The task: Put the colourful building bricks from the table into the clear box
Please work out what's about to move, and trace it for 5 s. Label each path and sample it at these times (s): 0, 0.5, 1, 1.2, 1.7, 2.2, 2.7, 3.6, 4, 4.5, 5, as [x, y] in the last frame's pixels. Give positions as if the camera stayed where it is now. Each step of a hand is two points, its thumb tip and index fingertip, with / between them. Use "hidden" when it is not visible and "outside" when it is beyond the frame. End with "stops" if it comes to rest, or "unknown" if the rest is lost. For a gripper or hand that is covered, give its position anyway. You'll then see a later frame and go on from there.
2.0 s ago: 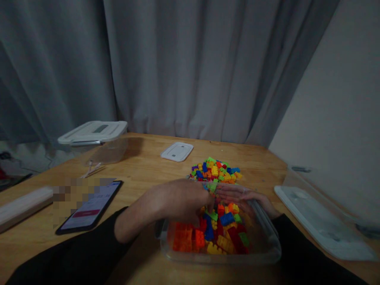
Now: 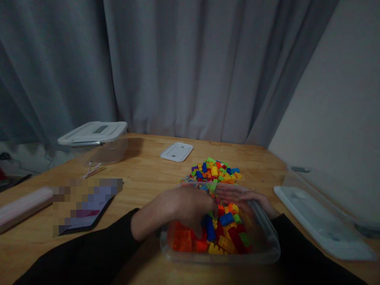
left hand: [208, 239]/[213, 225] [201, 236]/[216, 225] [211, 215]/[221, 208] [208, 176]/[210, 175] [198, 180]/[199, 180] [199, 185]/[203, 183] [198, 185]/[199, 184] [198, 180]/[198, 182] [198, 181]/[198, 181] [196, 179]/[198, 181] [198, 169]/[197, 170]

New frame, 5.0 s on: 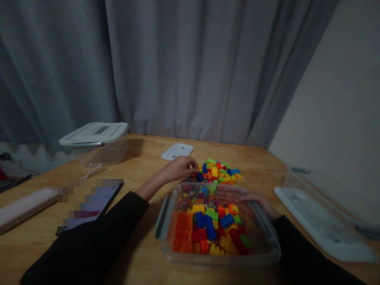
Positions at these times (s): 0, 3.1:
left hand: [198, 170]/[197, 170] [198, 204]/[211, 209]

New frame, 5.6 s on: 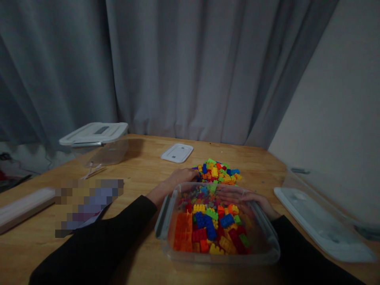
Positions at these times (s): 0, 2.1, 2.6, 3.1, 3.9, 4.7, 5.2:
dark blue building brick: hidden hidden hidden [198, 177] [202, 159] [218, 203] hidden

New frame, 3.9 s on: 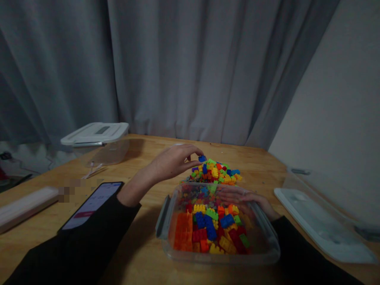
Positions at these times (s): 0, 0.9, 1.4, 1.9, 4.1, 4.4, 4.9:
dark blue building brick: [202, 159] [218, 203] hidden hidden [188, 221] stops
left hand: [202, 163]/[204, 157] [221, 212]/[219, 200] [208, 219]/[214, 211] [204, 218]/[219, 210] [197, 178]/[197, 178] [197, 186]/[198, 184] [202, 191]/[202, 190]

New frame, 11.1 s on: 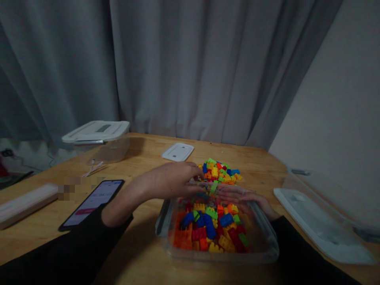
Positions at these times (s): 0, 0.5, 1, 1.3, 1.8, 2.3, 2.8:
left hand: [203, 192]/[204, 185] [187, 196]/[195, 176] unknown
right hand: [240, 200]/[221, 190] [240, 199]/[222, 188] [250, 170]/[244, 172] [238, 184]/[239, 186] [236, 192]/[237, 192] [239, 192]/[237, 192] [238, 182]/[239, 184]

